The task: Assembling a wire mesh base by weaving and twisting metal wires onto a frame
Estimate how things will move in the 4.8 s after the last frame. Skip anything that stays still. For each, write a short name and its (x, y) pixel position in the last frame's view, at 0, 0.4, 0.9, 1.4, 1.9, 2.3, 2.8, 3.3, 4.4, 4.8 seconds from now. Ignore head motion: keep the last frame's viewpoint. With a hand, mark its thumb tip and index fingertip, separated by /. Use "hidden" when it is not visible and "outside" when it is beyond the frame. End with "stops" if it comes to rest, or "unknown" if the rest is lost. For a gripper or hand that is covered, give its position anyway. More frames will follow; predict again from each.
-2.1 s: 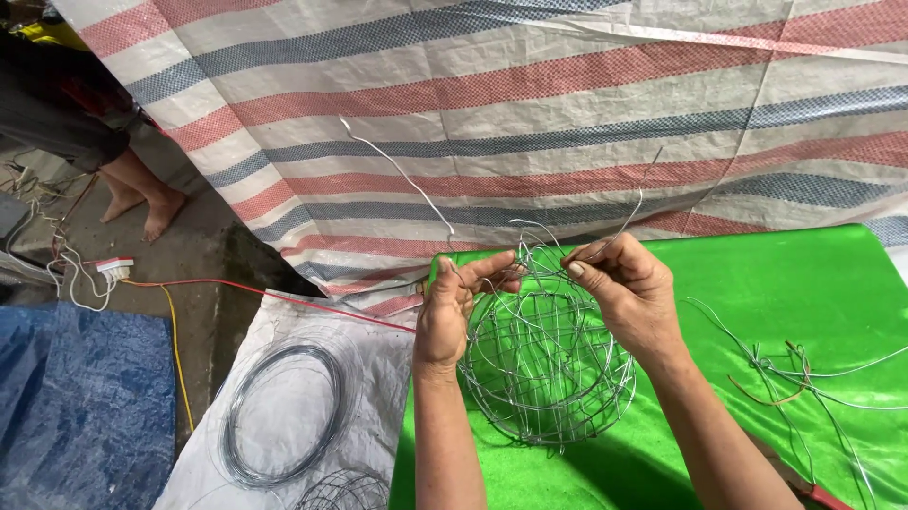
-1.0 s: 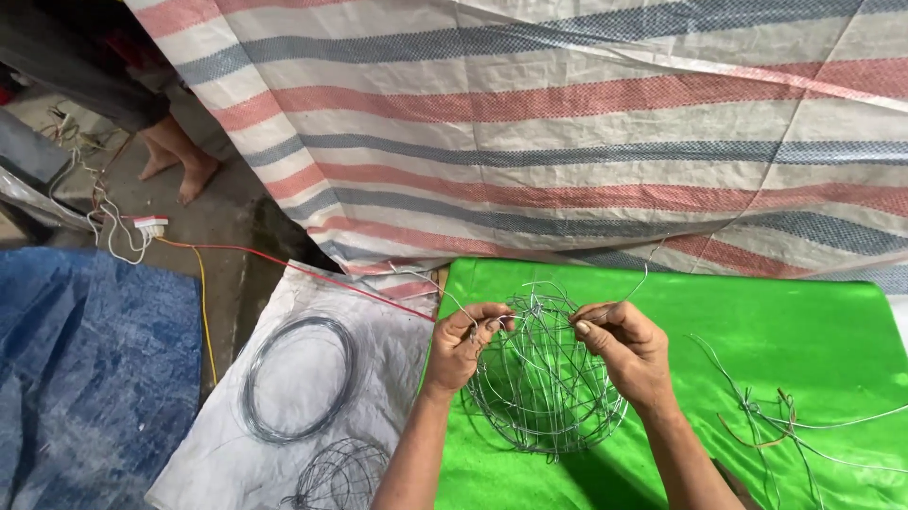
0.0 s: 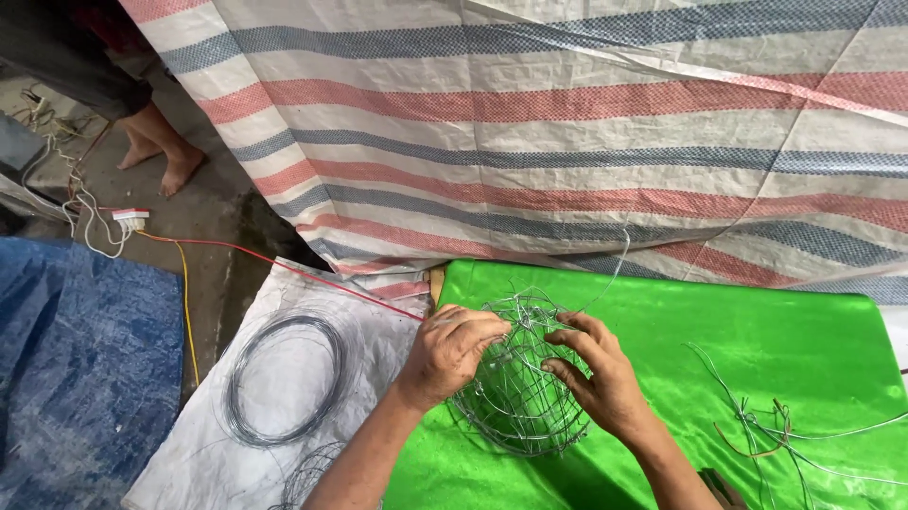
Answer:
large wire mesh basket frame: (524, 375) (523, 376) (525, 379) (529, 383) (545, 385) (540, 386) (546, 397) (551, 390) stops
left hand: (495, 333)/(505, 326) (492, 355)/(498, 355) (492, 334)/(503, 350) (502, 348)/(505, 335) (504, 346)/(514, 338) (493, 346)/(518, 323) (507, 343)/(526, 332) (510, 344)/(521, 334) (511, 353)/(528, 345) (516, 354)/(530, 350)
right hand: (547, 368)/(548, 341) (565, 351)/(546, 338) (567, 358)/(548, 342) (551, 381)/(552, 342) (642, 356)/(619, 329) (608, 340)/(592, 337) (574, 365)/(610, 363) (594, 371)/(620, 371) (603, 377)/(603, 378) (596, 390)/(596, 382)

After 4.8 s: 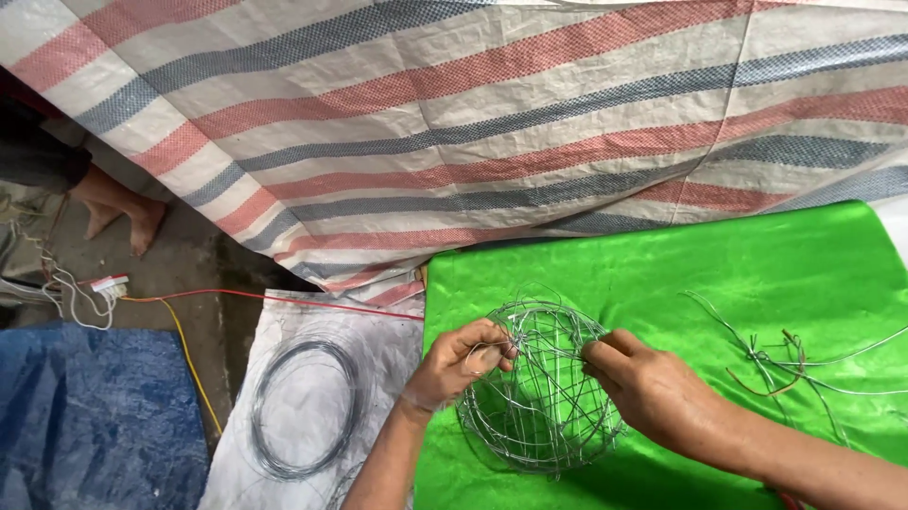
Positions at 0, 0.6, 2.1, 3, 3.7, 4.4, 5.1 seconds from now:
large wire mesh basket frame: (542, 385) (545, 383) (525, 402) (512, 486) (516, 486) (517, 493) outside
left hand: (496, 357)/(511, 349) (498, 345)/(528, 360) (478, 400)/(444, 387) (453, 390)/(401, 386) (336, 344)/(385, 332) (342, 304)/(405, 337) (320, 341)/(389, 366)
right hand: (591, 372)/(589, 364) (592, 373)/(583, 358) (586, 372)/(583, 348) (497, 391)/(488, 403) (502, 405)/(503, 417) (503, 403)/(504, 425) (520, 449)/(498, 421)

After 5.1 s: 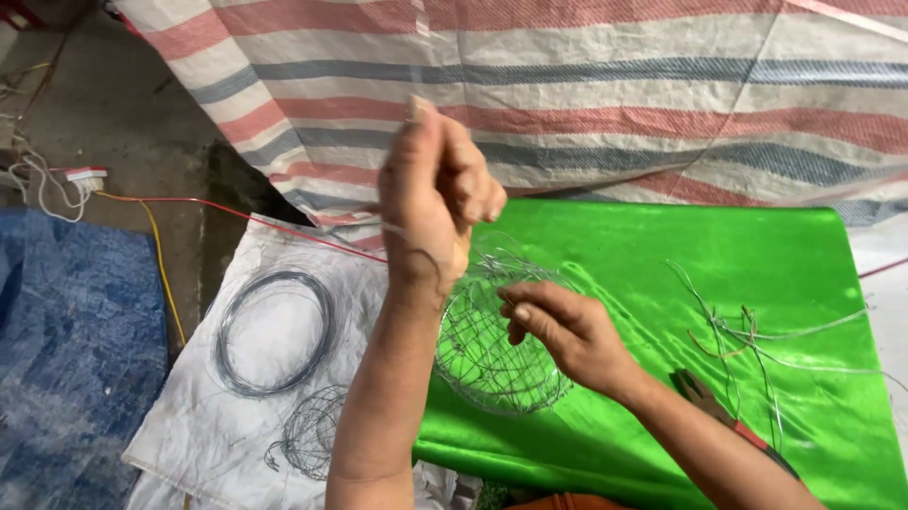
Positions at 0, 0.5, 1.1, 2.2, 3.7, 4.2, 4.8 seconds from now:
large wire mesh basket frame: (505, 337) (498, 333) (512, 328) (506, 266) (510, 274) (519, 267) (507, 268)
left hand: (421, 110)/(460, 162) (491, 365)/(460, 319) (475, 323)/(477, 316) (522, 278)/(507, 259) (498, 290)/(487, 288) (493, 288)/(486, 284) (489, 296)/(483, 281)
right hand: (519, 315)/(501, 296) (530, 330)/(527, 306) (546, 301)/(543, 300) (537, 275)/(532, 264) (552, 447)/(528, 404) unknown

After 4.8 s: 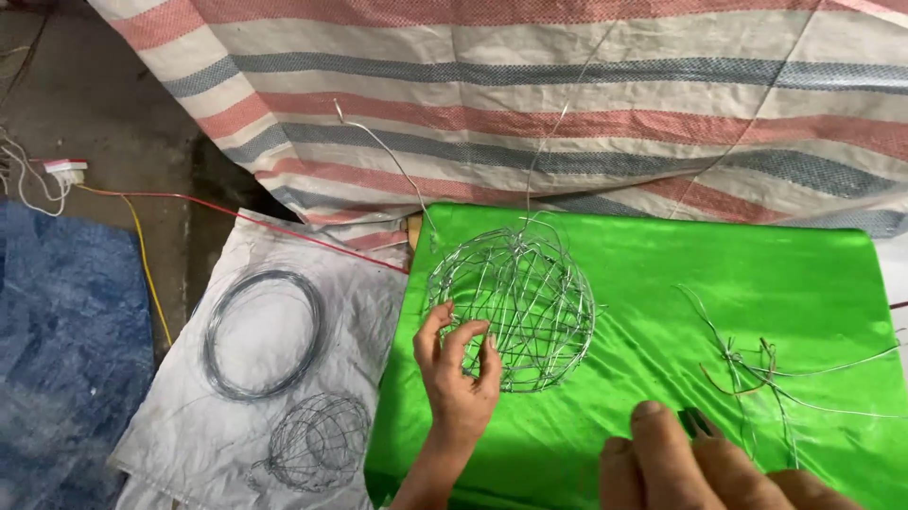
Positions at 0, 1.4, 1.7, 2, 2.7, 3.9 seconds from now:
large wire mesh basket frame: (511, 309) (502, 313) (496, 313) (487, 316) (486, 317) (495, 320)
left hand: (490, 339)/(483, 324) (492, 338)/(486, 334) (500, 351)/(495, 345) (478, 354)/(471, 345) (475, 396)/(485, 381) (462, 375)/(459, 359)
right hand: (606, 456)/(622, 426) (535, 380)/(523, 370) (500, 395)/(497, 375) (500, 374)/(495, 369) (504, 341)/(502, 350) (499, 379)/(499, 368)

